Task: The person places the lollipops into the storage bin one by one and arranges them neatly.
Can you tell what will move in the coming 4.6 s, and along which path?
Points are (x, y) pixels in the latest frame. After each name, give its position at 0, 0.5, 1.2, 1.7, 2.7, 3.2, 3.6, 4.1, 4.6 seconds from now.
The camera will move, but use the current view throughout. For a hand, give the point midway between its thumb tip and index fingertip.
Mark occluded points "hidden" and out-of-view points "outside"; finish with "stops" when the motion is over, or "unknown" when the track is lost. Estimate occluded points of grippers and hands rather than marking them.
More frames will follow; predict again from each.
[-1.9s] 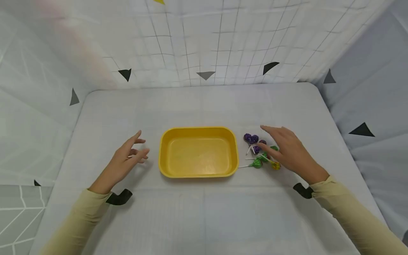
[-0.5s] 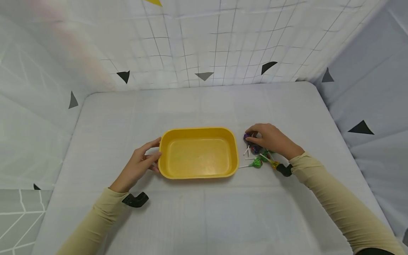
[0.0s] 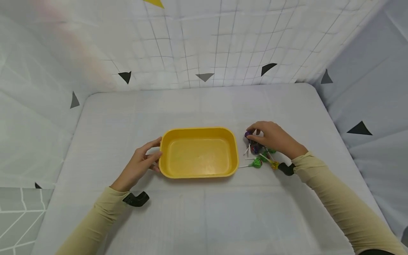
purple lollipop: (248, 136) (246, 133) (235, 132) (225, 135) (205, 137) (193, 141) (183, 144) (173, 146) (170, 147)
right hand: (252, 135) (249, 133) (238, 133) (228, 137) (209, 140) (197, 142) (188, 145) (174, 146) (170, 146)

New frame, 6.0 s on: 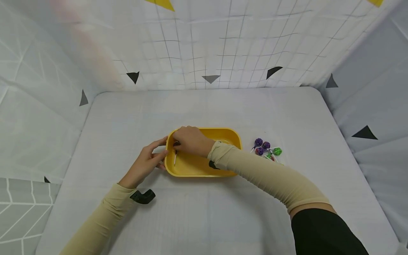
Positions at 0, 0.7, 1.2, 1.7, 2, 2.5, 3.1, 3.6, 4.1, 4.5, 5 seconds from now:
right hand: (176, 146) (189, 138) (210, 128) (236, 122) (248, 126) (260, 133) (263, 141) (260, 142) (258, 142) stops

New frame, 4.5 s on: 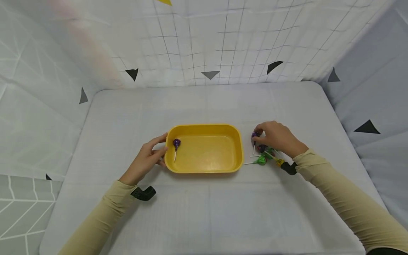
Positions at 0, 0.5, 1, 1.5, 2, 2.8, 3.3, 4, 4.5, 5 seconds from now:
purple lollipop: (254, 136) (255, 134) (253, 130) (248, 127) (243, 124) (226, 127) (213, 131) (201, 136) (193, 140) (187, 143)
right hand: (258, 137) (258, 136) (256, 131) (251, 128) (246, 126) (229, 130) (216, 133) (205, 139) (197, 143) (191, 144)

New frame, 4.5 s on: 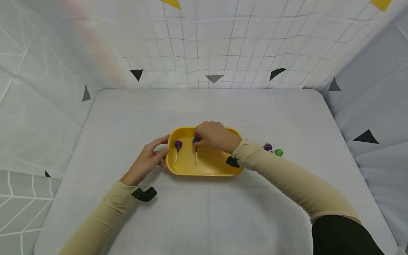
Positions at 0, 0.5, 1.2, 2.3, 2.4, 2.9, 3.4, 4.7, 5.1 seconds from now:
purple lollipop: (196, 142) (190, 145) (186, 145) stops
right hand: (200, 145) (193, 146) (189, 147) (190, 147) (191, 147) (195, 145) (204, 139) (265, 138) (271, 143)

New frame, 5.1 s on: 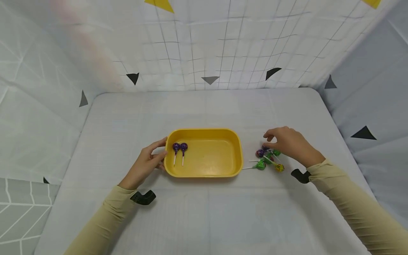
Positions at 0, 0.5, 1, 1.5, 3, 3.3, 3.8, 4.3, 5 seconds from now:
purple lollipop: (266, 147) (265, 146) (264, 146) (266, 141) (265, 129) (259, 128) (248, 128) (237, 130) (222, 133)
right hand: (268, 143) (269, 147) (268, 149) (270, 142) (269, 130) (263, 129) (252, 129) (241, 131) (227, 135)

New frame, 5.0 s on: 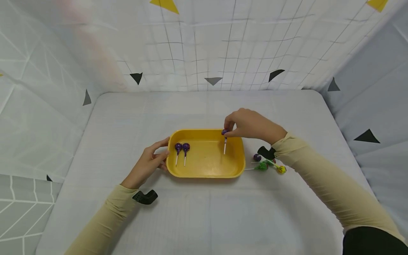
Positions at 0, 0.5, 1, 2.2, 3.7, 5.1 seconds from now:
purple lollipop: (225, 134) (215, 136) (205, 140) (194, 148) stops
right hand: (229, 136) (219, 139) (210, 143) (200, 148) (197, 146) (247, 130)

